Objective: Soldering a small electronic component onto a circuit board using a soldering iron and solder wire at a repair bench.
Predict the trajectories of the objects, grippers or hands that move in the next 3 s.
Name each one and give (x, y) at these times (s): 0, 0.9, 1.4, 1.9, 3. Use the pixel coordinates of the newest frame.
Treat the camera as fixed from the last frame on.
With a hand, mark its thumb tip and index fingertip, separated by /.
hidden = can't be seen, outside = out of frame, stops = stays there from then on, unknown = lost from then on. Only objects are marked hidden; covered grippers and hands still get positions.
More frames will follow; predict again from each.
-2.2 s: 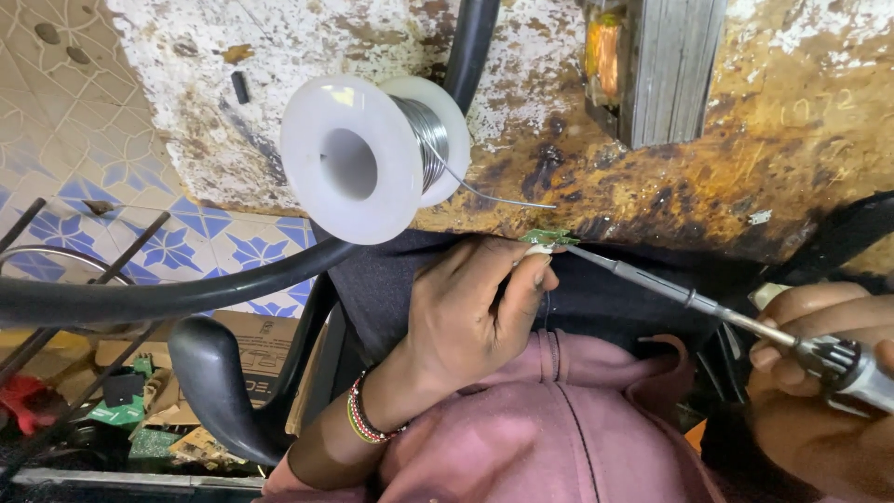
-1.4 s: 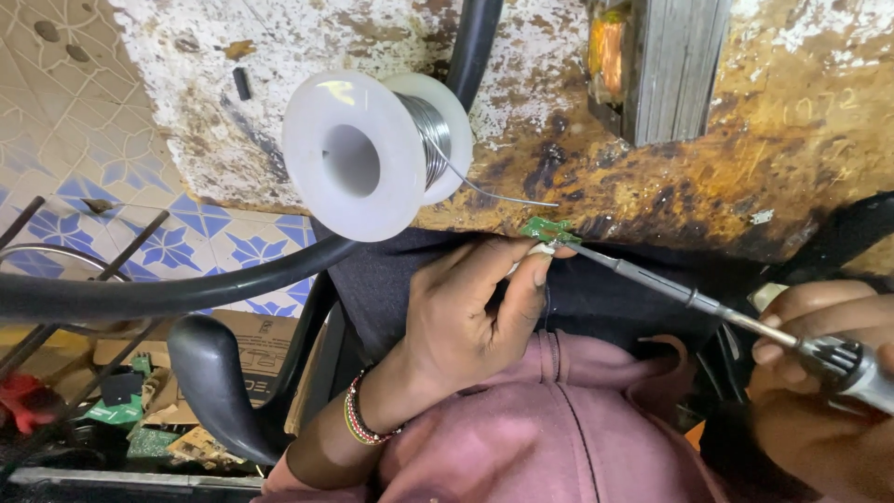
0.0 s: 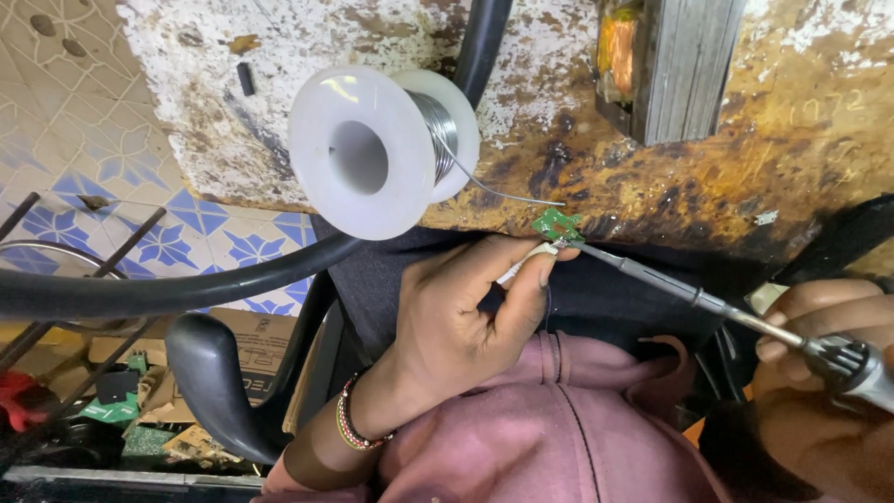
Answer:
right hand: (857, 341)/(794, 379) (878, 354)/(797, 376) (830, 305)/(811, 334) (860, 369)/(800, 376) (872, 354)/(800, 373)

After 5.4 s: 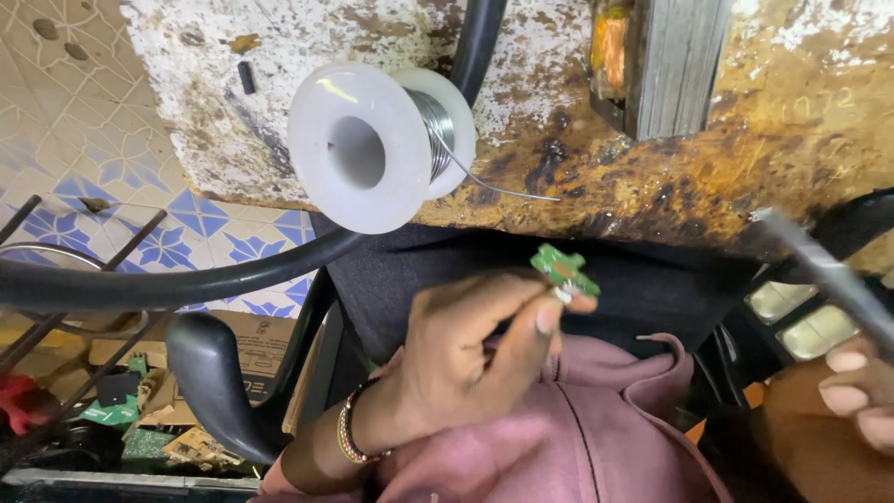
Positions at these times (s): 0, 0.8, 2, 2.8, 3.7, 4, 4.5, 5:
soldering iron: (845, 286) (821, 408) (786, 328) (754, 329) stops
small green circuit board with white connector: (563, 271) (648, 475) (538, 220) (546, 227) stops
left hand: (550, 305)/(589, 301) outside/(638, 468) (528, 254)/(552, 257) (530, 251)/(548, 252) (530, 249)/(538, 259) stops
right hand: (862, 358)/(843, 386) (637, 470)/(686, 436) (847, 336)/(823, 370) outside/(835, 379) outside/(812, 394) (858, 397)/(818, 395) outside/(833, 378) outside/(815, 390)

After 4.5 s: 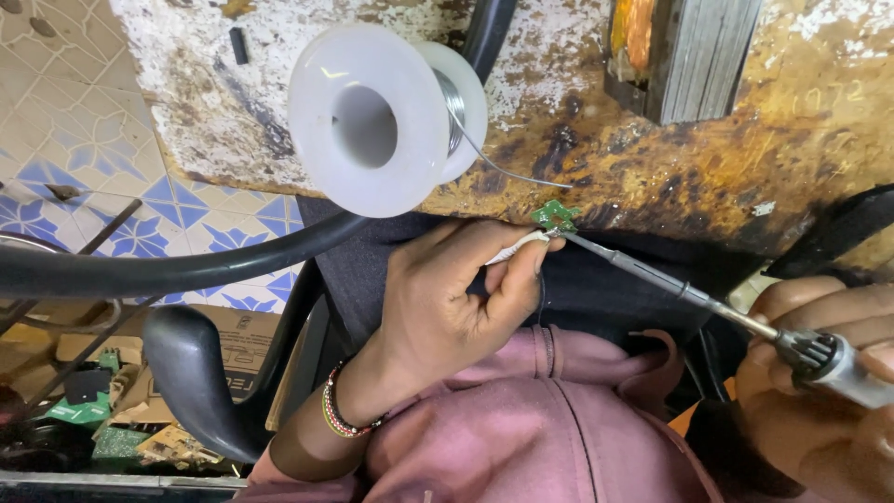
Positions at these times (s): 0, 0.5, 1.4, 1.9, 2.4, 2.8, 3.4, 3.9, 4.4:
soldering iron: (751, 323) (757, 321) (754, 323) (756, 323) (756, 322) (759, 324) (761, 325) (781, 346) (752, 330)
right hand: outside/(826, 372) outside/(807, 384) outside/(796, 379) outside/(807, 374) outside/(797, 384) outside/(804, 384) outside/(806, 386) (784, 408)/(778, 394) (859, 421)/(846, 366)

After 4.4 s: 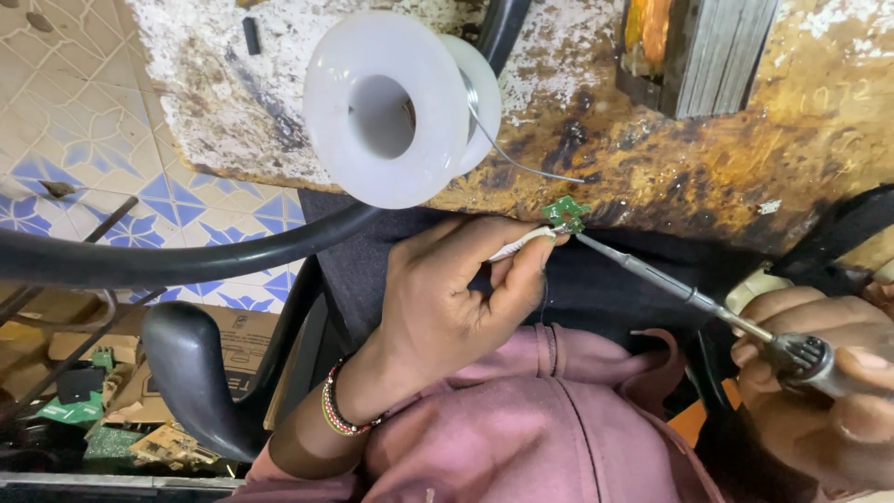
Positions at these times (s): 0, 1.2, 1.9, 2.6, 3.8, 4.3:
right hand: (856, 418)/(843, 364) (857, 416)/(840, 358) (861, 408)/(836, 353) (868, 413)/(837, 356) (865, 409)/(829, 357) (873, 413)/(829, 354)

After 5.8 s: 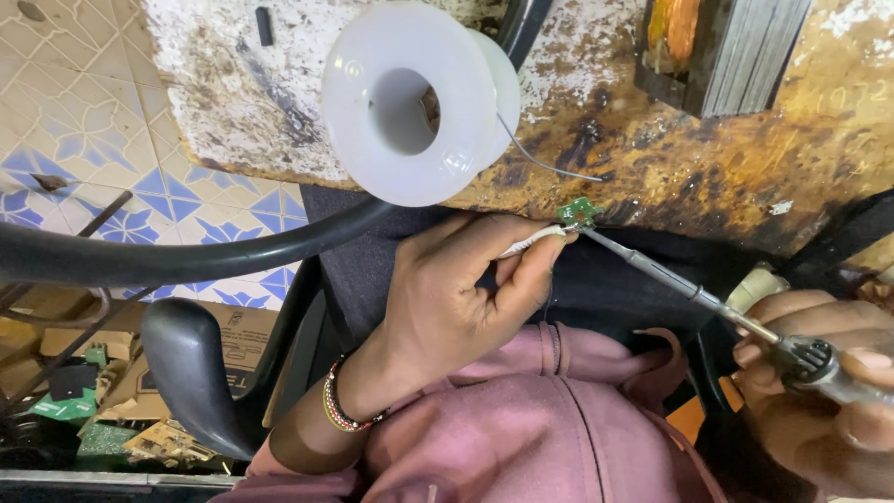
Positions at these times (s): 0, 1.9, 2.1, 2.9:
soldering iron: (757, 328) (776, 359) (791, 357) outside
small green circuit board with white connector: (580, 214) (552, 267) (622, 361) (681, 469)
left hand: (551, 234)/(544, 249) (534, 314)/(537, 324) (598, 416)/(568, 395) outside/(588, 476)
right hand: (871, 423)/(839, 364) (814, 364)/(845, 383) (823, 392)/(826, 404) outside

